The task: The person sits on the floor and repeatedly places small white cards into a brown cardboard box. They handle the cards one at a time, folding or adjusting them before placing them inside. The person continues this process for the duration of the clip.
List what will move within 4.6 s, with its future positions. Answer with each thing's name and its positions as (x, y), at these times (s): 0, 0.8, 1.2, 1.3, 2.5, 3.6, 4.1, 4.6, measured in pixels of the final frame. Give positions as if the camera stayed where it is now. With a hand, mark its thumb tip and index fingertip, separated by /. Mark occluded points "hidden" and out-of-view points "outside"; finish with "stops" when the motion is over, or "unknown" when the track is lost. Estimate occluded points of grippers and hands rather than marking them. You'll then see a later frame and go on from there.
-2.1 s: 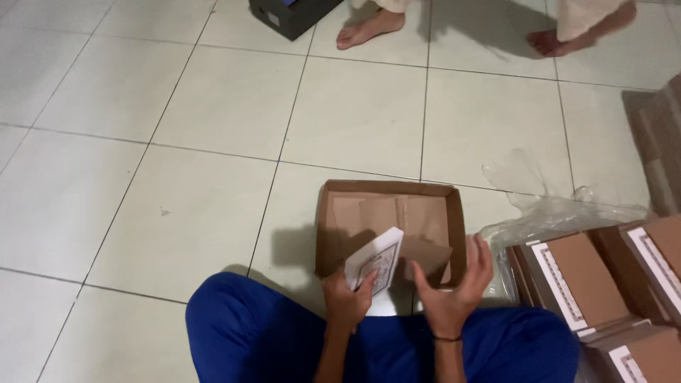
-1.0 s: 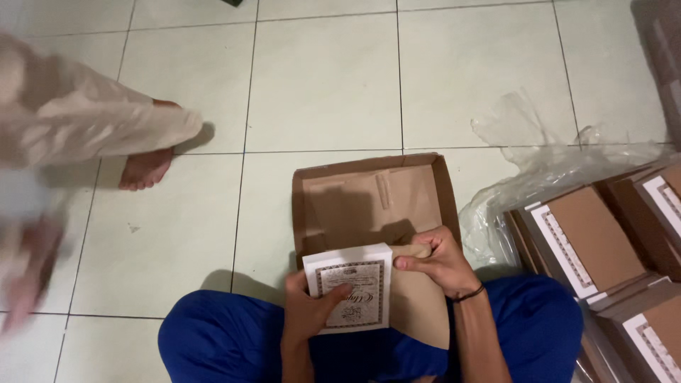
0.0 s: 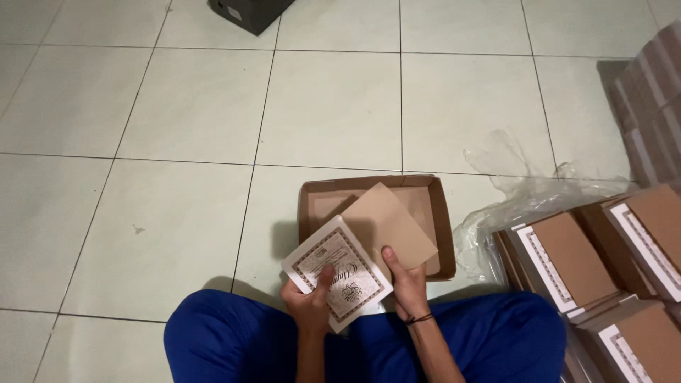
small white book with ornate border: (337, 273) (341, 280) (367, 297) (369, 298) (349, 262) (348, 279) (352, 283) (336, 271)
brown paper cover sheet: (392, 227) (426, 262) (413, 245) (393, 230) stops
brown paper cover sheet: hidden hidden (371, 276) (375, 278) (392, 247) (405, 250) (411, 252) (378, 239)
left hand: (331, 274)/(323, 267) (333, 290)/(306, 286) (355, 307)/(360, 294) (362, 308)/(381, 298) (343, 270)/(343, 259) (343, 280)/(335, 265) (345, 285)/(338, 268) (327, 275)/(313, 265)
right hand: (388, 256)/(399, 238) (398, 257)/(397, 257) (403, 252)/(397, 255) (431, 249)/(394, 267) (394, 271)/(400, 280) (395, 257)/(396, 245) (402, 258)/(400, 248) (365, 284)/(382, 260)

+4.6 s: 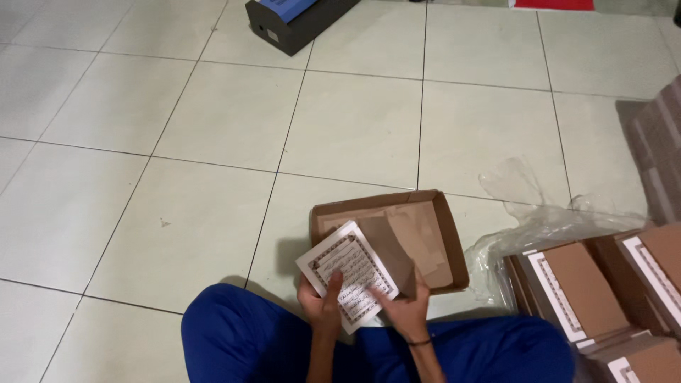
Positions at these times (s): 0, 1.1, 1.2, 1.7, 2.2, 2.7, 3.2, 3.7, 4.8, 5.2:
small white book with ornate border: (347, 276) (353, 275) (359, 275) (446, 347) outside outside outside outside hidden hidden
small white book with ornate border: (643, 364) (643, 364) (643, 364) (643, 364) (643, 364) (643, 364) outside outside (384, 270) (382, 282)
brown paper cover sheet: (388, 250) (415, 235) (405, 228) stops
brown paper wraparound cover: (655, 363) (655, 363) (655, 363) (655, 363) (655, 363) (655, 363) outside outside (372, 256) (364, 265)
left hand: (338, 278)/(325, 268) (341, 281)/(333, 264) (344, 281)/(335, 266) (382, 309)/(387, 280) (385, 290)/(393, 282) (389, 295)/(392, 291) (458, 334)/(461, 334) outside/(595, 362) (388, 301)/(352, 249) (378, 299)/(352, 259)
right hand: (374, 290)/(392, 269) (425, 257)/(411, 255) (417, 274)/(406, 257) (466, 372)/(481, 351) unknown

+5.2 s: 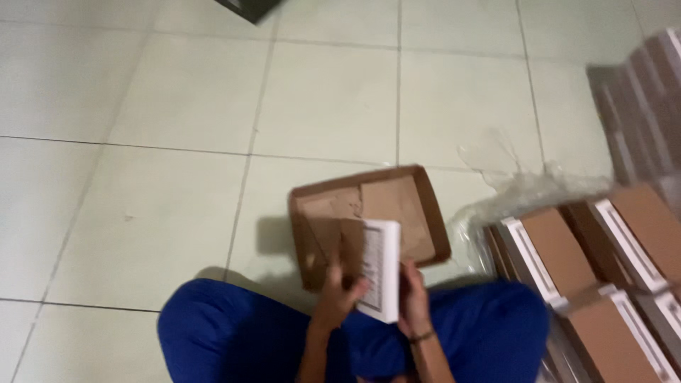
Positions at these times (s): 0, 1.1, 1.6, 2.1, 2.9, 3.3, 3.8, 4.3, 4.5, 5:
small white book with ornate border: (372, 270) (339, 280) (330, 269) (339, 266) (343, 266) (354, 275) (348, 287) (326, 264) (337, 268) (344, 275)
brown paper wraparound cover: (352, 253) (396, 269) (373, 245) (396, 243) (400, 247) (404, 269) (405, 276) (379, 230) (398, 234) (403, 236)
left hand: (368, 286)/(339, 246) (341, 281)/(330, 262) (326, 268)/(314, 255) (340, 270)/(324, 253) (345, 277)/(329, 260) (354, 284)/(343, 266) (345, 295)/(336, 271) (320, 273)/(307, 254) (336, 279)/(322, 260) (341, 290)/(326, 266)
right hand: (410, 266)/(385, 264) (394, 264)/(395, 272) (365, 284)/(375, 273) (383, 262)/(397, 255) (384, 268)/(439, 226) (382, 262)/(402, 280) (391, 268)/(396, 259) (398, 283)/(390, 285) (387, 265)/(402, 248) (397, 265)/(402, 253)

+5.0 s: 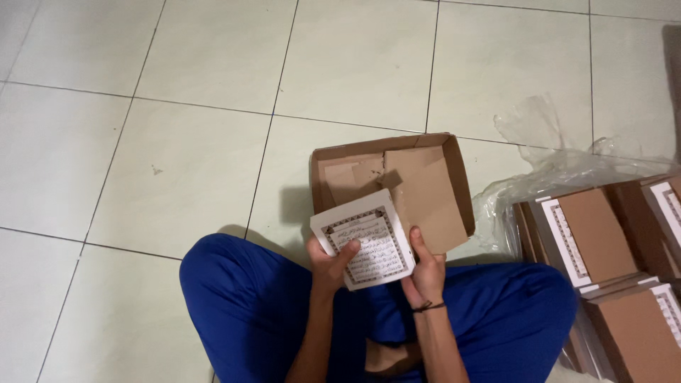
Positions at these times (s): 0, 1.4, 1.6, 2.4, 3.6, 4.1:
small white book with ornate border: (363, 239) (383, 256) (386, 269) (342, 233) (342, 233) (348, 232)
brown paper wraparound cover: (428, 204) (462, 238) (462, 265) (360, 214) (378, 212) (389, 212)
left hand: (359, 254)/(346, 229) (367, 261)/(366, 243) (331, 234)/(392, 259) (347, 230)/(344, 229) (332, 227)/(320, 223) (358, 237)/(327, 220)
right hand: (418, 233)/(425, 222) (443, 252)/(449, 232) (450, 267)/(454, 266) (365, 271)/(360, 268) (384, 235)/(383, 231) (379, 233)/(386, 236)

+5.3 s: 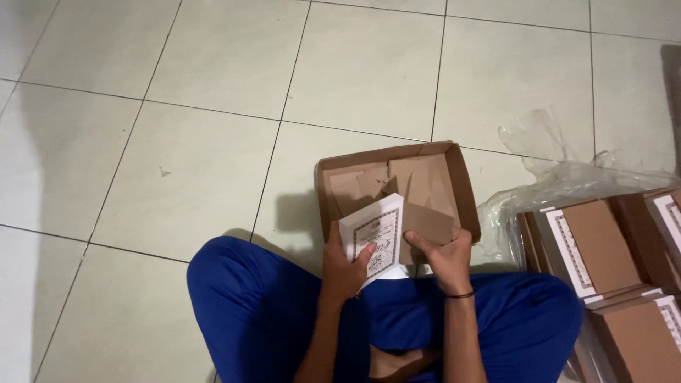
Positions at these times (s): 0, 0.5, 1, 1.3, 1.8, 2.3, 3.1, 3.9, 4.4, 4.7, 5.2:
small white book with ornate border: (373, 238) (376, 242) (370, 258) (349, 248) (335, 224) (420, 246) outside outside hidden hidden hidden
small white book with ornate border: (638, 340) (638, 340) (638, 340) (638, 340) (638, 340) (638, 340) (638, 340) (662, 342) (378, 292) (334, 242) (355, 245)
brown paper wraparound cover: (428, 227) (429, 232) (433, 246) (451, 237) (416, 191) stops
brown paper wraparound cover: (632, 343) (632, 343) (632, 343) (632, 343) (632, 343) (632, 343) (632, 343) (643, 335) (389, 297) (347, 226) (371, 232)
left hand: (376, 250)/(356, 227) (374, 253)/(358, 232) (372, 265)/(354, 231) (353, 260)/(325, 224) (333, 236)/(302, 217) (392, 260)/(382, 238) (411, 246)/(419, 255) (445, 277)/(448, 282) (374, 274)/(374, 255) (341, 235)/(337, 239) (363, 231)/(354, 241)
right hand: (403, 235)/(416, 238) (407, 229)/(418, 246) (421, 240)/(437, 220) (452, 226)/(450, 219) (430, 214)/(457, 212) (439, 259)/(444, 246) outside (635, 381)/(645, 343) (413, 306)/(385, 296) (351, 267)/(362, 220) (357, 274)/(377, 222)

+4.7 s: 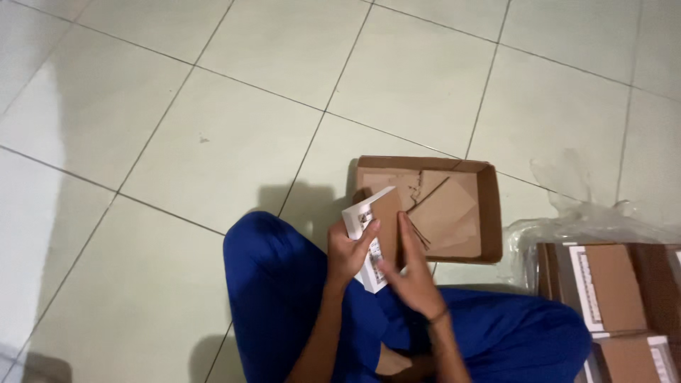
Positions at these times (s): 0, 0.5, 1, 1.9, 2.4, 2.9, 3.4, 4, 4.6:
small white book with ornate border: (370, 236) (384, 245) (387, 251) (382, 253) (383, 260) (367, 239) (378, 246) (403, 267) (381, 282)
brown paper wraparound cover: (386, 223) (403, 236) (429, 244) (440, 246) (436, 250) (429, 225) (444, 224) (443, 265) (444, 311)
left hand: (379, 231)/(373, 234) (401, 231)/(388, 240) (405, 246)/(381, 222) (396, 246)/(380, 224) (394, 254)/(379, 234) (373, 240)/(347, 219) (381, 246)/(358, 224) (408, 273)/(399, 243) (386, 286)/(384, 255)
right hand: (385, 263)/(402, 221) (385, 271)/(411, 226) (436, 252)/(431, 250) (422, 247)/(432, 241) (424, 252)/(423, 241) (419, 255)/(421, 252) (438, 250)/(439, 246) (439, 272)/(473, 245) (445, 290)/(459, 302)

